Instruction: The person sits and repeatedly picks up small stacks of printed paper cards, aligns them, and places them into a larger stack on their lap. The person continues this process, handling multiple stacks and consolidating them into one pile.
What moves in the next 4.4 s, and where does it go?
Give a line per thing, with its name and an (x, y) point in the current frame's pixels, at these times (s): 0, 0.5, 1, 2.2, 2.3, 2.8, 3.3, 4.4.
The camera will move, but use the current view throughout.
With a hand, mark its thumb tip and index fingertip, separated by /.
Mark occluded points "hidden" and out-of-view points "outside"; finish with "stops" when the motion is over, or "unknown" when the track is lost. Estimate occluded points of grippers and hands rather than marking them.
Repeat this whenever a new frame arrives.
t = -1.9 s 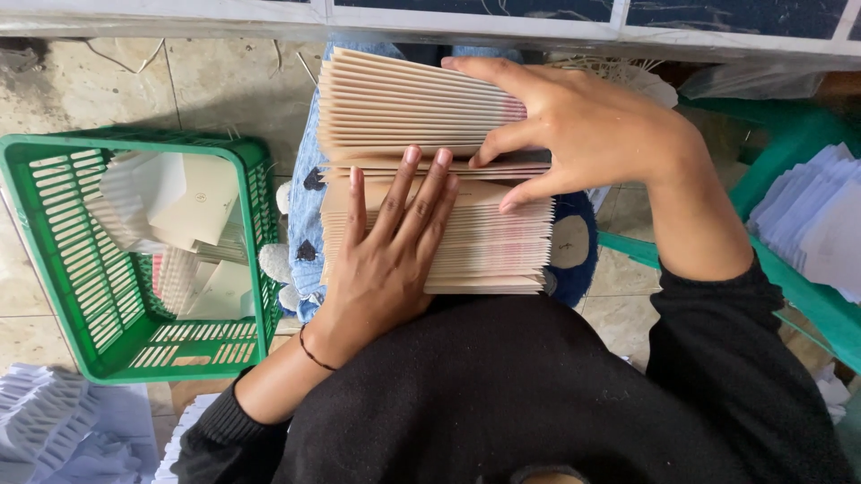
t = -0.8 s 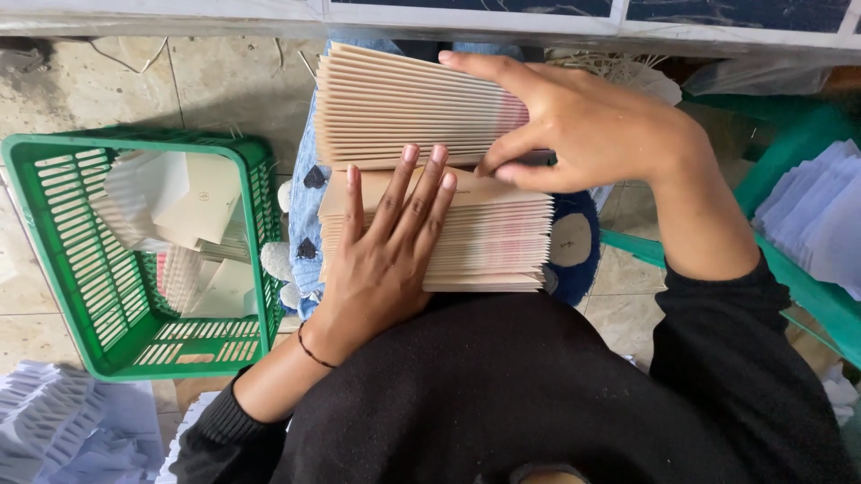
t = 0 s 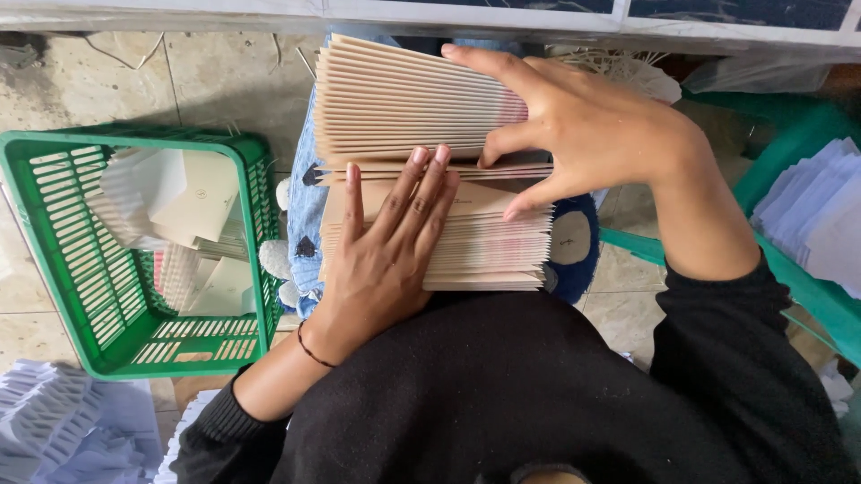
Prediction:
stack of floral invitation cards: (464, 234) (466, 236) (448, 234) outside stops
stack of floral invitation cards: (417, 101) (420, 121) (417, 97) (388, 91) (398, 86) (431, 102) outside outside
left hand: (431, 244)/(457, 172) (427, 243)/(455, 171) (429, 247)/(454, 219) (299, 94)/outside (412, 176)/(445, 1) (377, 145)/(390, 83) outside outside
right hand: (509, 214)/(500, 167) (514, 173)/(492, 173) (508, 138)/(470, 77) (422, 137)/(443, 86) (433, 137)/(447, 77) outside outside outside

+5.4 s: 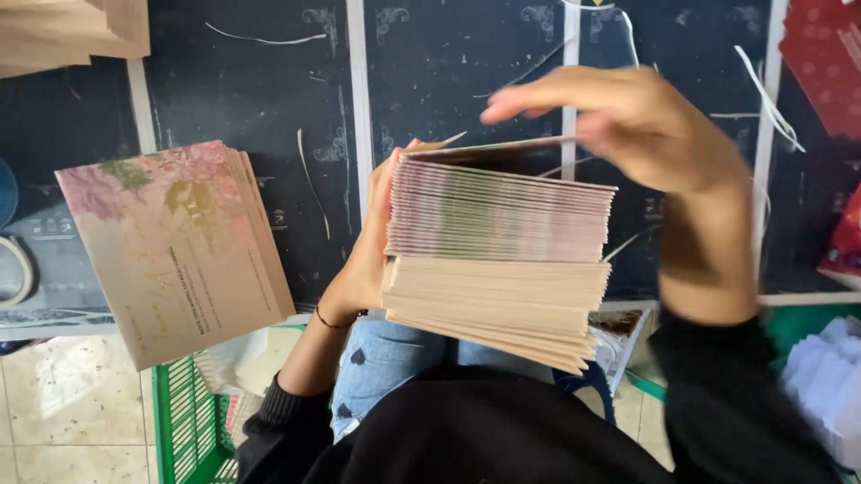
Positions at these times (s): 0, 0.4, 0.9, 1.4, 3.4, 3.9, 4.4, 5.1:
stack of floral invitation cards: (498, 212) (504, 196) (497, 224) (495, 243) (504, 276) (503, 265) (501, 269) (501, 243)
stack of floral invitation cards: (491, 307) (499, 298) (486, 292) (484, 311) (486, 335) (491, 327) (488, 329) (495, 324)
single floral invitation card: (491, 148) (470, 113) (472, 56) (472, 56) hidden hidden hidden hidden
single floral invitation card: hidden (539, 144) (618, 122) (649, 99) (652, 148) (618, 127) (553, 86) (489, 187)
left hand: (432, 291)/(390, 155) (438, 289)/(396, 147) (437, 279)/(439, 194) (438, 279)/(439, 213) (431, 284)/(451, 233) (448, 301)/(448, 230) (451, 286)/(444, 231) (442, 296)/(399, 161)
right hand: (589, 131)/(507, 103) (531, 76)/(517, 74) (682, 153)/(662, 77) (756, 80)/(692, 63) (686, 157)/(716, 109) unknown

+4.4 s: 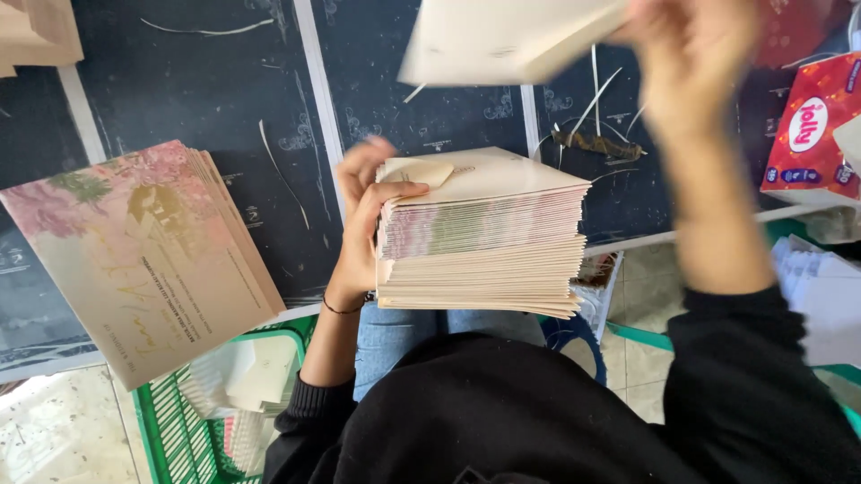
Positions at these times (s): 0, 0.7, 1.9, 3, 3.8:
stack of floral invitation cards: (482, 218) (478, 191) stops
stack of floral invitation cards: (478, 280) (483, 267) (479, 251) (483, 259) (483, 258)
single floral invitation card: (504, 38) (459, 138) (446, 127) (440, 110) (440, 111)
left hand: (436, 243)/(421, 190) (430, 252)/(368, 125) (415, 236)/(366, 130) (426, 250)/(374, 134) (427, 244)/(373, 131)
right hand: (639, 3)/outside (513, 183)/(484, 147) (508, 164)/(485, 145) (509, 147)/(469, 134) (512, 149)/(472, 136)

